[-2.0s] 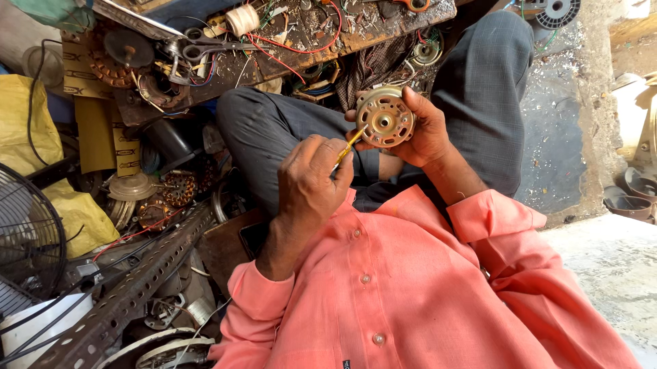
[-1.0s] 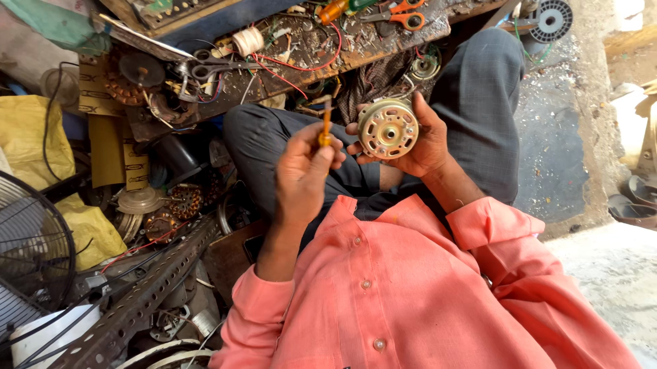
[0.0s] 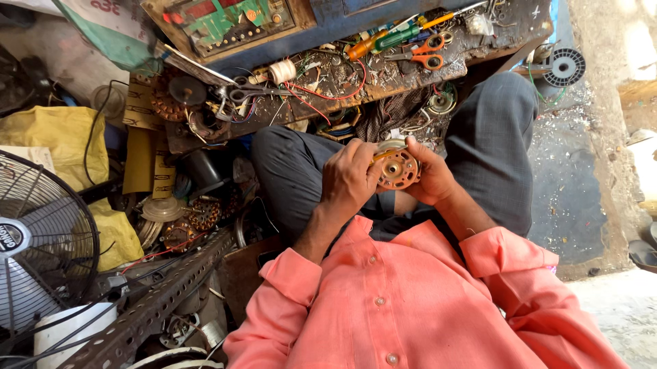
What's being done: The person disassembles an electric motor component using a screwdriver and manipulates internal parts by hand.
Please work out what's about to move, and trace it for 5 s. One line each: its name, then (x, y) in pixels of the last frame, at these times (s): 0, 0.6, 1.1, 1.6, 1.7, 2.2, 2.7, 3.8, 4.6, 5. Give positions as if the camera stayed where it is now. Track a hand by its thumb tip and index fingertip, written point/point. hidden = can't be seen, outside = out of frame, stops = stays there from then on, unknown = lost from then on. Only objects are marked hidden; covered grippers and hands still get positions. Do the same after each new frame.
small yellow screwdriver: (381, 156) (374, 151) (384, 151) (385, 159) (389, 163) (367, 157) (375, 161) (384, 162) (384, 166) (385, 161)
right hand: (413, 135)/(378, 149) (411, 135)/(378, 145) (411, 138)/(381, 146) (410, 140)/(380, 144) (405, 144)/(378, 159) (397, 139)/(378, 156) (410, 138)/(383, 152) (415, 141)/(384, 152) stops

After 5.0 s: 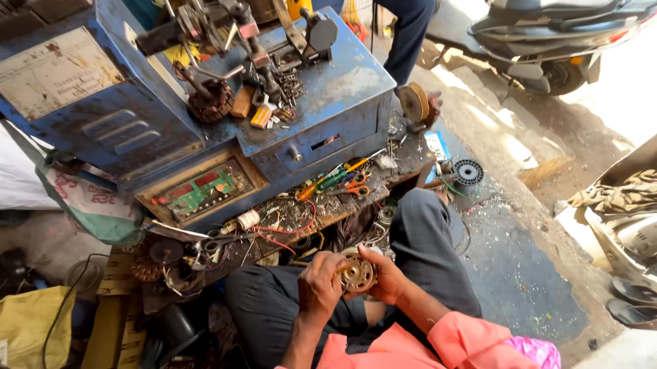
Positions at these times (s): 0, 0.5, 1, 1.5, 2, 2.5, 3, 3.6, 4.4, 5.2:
round metal motor housing: (356, 273) (360, 276) (354, 275) (352, 272) (357, 274) (358, 276) (355, 270) (367, 269) stops
small yellow screwdriver: (342, 270) (343, 277) (339, 280) (339, 275) (344, 277) (352, 278) (336, 264) (295, 220) hidden (308, 268)
left hand: (337, 269)/(339, 259) (343, 271)/(342, 263) (336, 274)/(335, 262) (332, 275)/(335, 261) (336, 272)/(333, 262) (339, 277)/(335, 266) (332, 264)/(329, 258) (283, 221)/(286, 213) (270, 164)/(272, 152) (323, 257)/(321, 254)
right hand: (365, 247)/(342, 261) (365, 254)/(343, 266) (363, 254)/(340, 263) (360, 252)/(338, 264) (363, 255)/(345, 260) (362, 255)/(345, 262) (358, 255)/(343, 258) (370, 257)/(359, 259) (374, 260)/(364, 259) (375, 254)/(357, 258)

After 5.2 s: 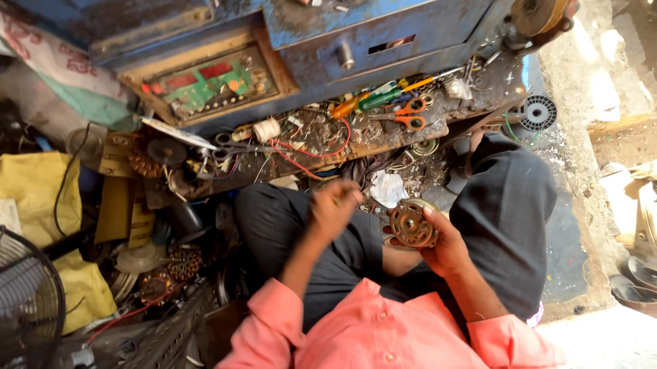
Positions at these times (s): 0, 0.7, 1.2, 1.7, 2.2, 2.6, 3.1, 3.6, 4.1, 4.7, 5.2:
round metal motor housing: (414, 222) (401, 224) (413, 216) (414, 214) (415, 215) (411, 200) (409, 202) (403, 204) (402, 205) (392, 206) (389, 205)
small yellow screwdriver: (340, 200) (366, 226) (327, 157) (330, 100) (296, 130) (300, 150) (287, 128) (392, 207) (388, 197) (363, 193) (365, 193)
left hand: (361, 193)/(358, 186) (390, 234)/(383, 208) (339, 152)/(337, 157) (334, 108)/(322, 101) (315, 129)/(316, 124) (315, 143)/(314, 132) (310, 121)/(305, 116) (390, 202)/(385, 196) (385, 197)/(382, 192) (378, 190)/(380, 196) (375, 190)/(381, 197)
right hand: (428, 211)/(402, 205) (407, 210)/(394, 209) (421, 200)/(406, 201) (417, 200)/(409, 194) (420, 199)/(410, 192) (442, 175)/(394, 179) (437, 181)/(393, 178) (412, 198)/(392, 181) (397, 207)/(397, 180) (380, 223)/(394, 182) (379, 221)/(394, 180)

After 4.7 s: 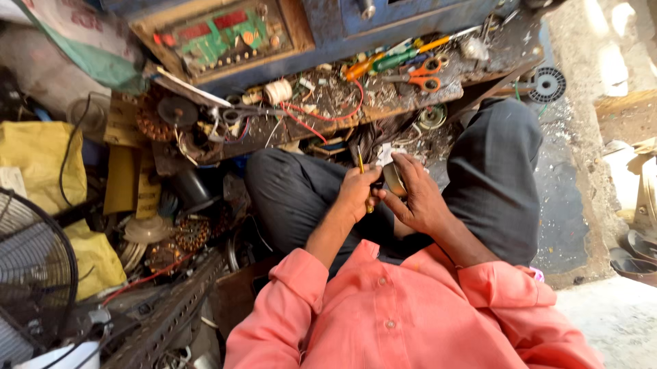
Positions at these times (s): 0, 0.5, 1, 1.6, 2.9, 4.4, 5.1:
round metal motor housing: (393, 179) (390, 178) (389, 180) (396, 176) (396, 176) (412, 163) (426, 156)
small yellow screwdriver: (362, 171) (365, 170) (363, 167) (365, 164) (371, 160) hidden (414, 191)
left hand: (377, 168)/(380, 173) (375, 166)/(380, 174) (373, 164)/(378, 172) (382, 164)/(384, 167) (381, 164)/(385, 168) (418, 207)/(418, 199) (416, 191)/(413, 179)
right hand: (381, 196)/(395, 156) (380, 194)/(395, 154) (378, 194)/(392, 153) (386, 186)/(397, 152) (385, 188)/(397, 154) (439, 156)/(403, 152) (452, 153)/(413, 142)

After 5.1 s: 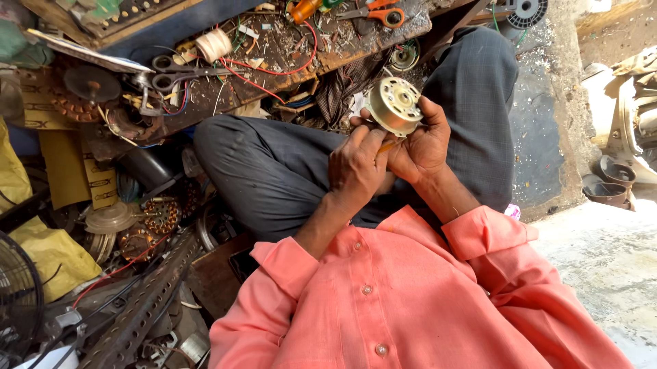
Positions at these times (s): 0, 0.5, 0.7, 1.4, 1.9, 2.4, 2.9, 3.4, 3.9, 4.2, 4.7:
round metal motor housing: (395, 105) (391, 101) (394, 105) (394, 105) (390, 109) (389, 111) (388, 116) hidden hidden hidden (372, 119)
small yellow screwdriver: (387, 146) (395, 154) (378, 149) (404, 161) (400, 164) (393, 158) (325, 146) (327, 138) (335, 137) (330, 132) (332, 137)
left hand: (388, 145)/(384, 132) (403, 158)/(401, 141) (384, 154)/(389, 138) (391, 157)/(403, 138) (390, 162)/(402, 147) (385, 159)/(392, 148) (348, 144)/(347, 140) (346, 135)/(343, 133) (357, 142)/(352, 138) (358, 137)/(357, 133) (363, 139)/(361, 132)
right hand: (424, 98)/(380, 90) (423, 97)/(372, 92) (427, 99)/(377, 89) (429, 99)/(377, 89) (419, 100)/(371, 93) (417, 101)/(375, 93) (378, 132)/(377, 127) (358, 142)/(354, 139) (364, 141)/(362, 132) (366, 139)/(362, 130) (367, 136)/(363, 131)

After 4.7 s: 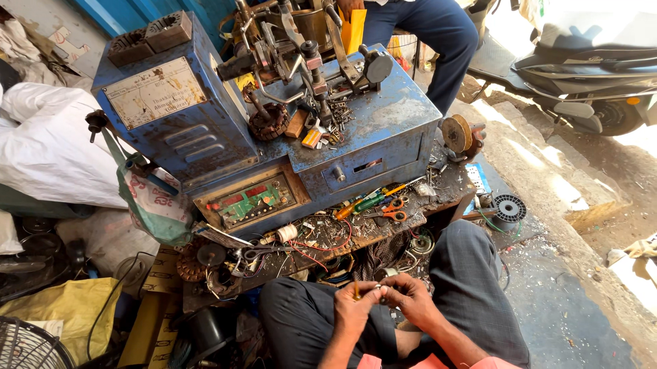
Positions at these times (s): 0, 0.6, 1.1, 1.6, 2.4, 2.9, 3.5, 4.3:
round metal motor housing: (386, 277) (388, 282) (384, 304) (384, 304) (384, 304) (384, 304) (384, 304) hidden
small metal motor part: (381, 289) (367, 287) (376, 290) (372, 287) (384, 285) (379, 285) (371, 282) (375, 287)
left hand: (379, 291)/(378, 286) (365, 288)/(364, 284) (372, 291)/(371, 288) (370, 288)/(367, 285) (379, 291)/(378, 284) (376, 288)/(375, 285) (368, 283)/(364, 274) (372, 292)/(369, 281)
right hand: (383, 290)/(381, 287) (394, 290)/(389, 263) (378, 297)/(370, 287) (387, 293)/(377, 292) (385, 285)/(381, 289) (381, 287)/(381, 295) (381, 286)/(379, 288) (379, 290)/(385, 284)

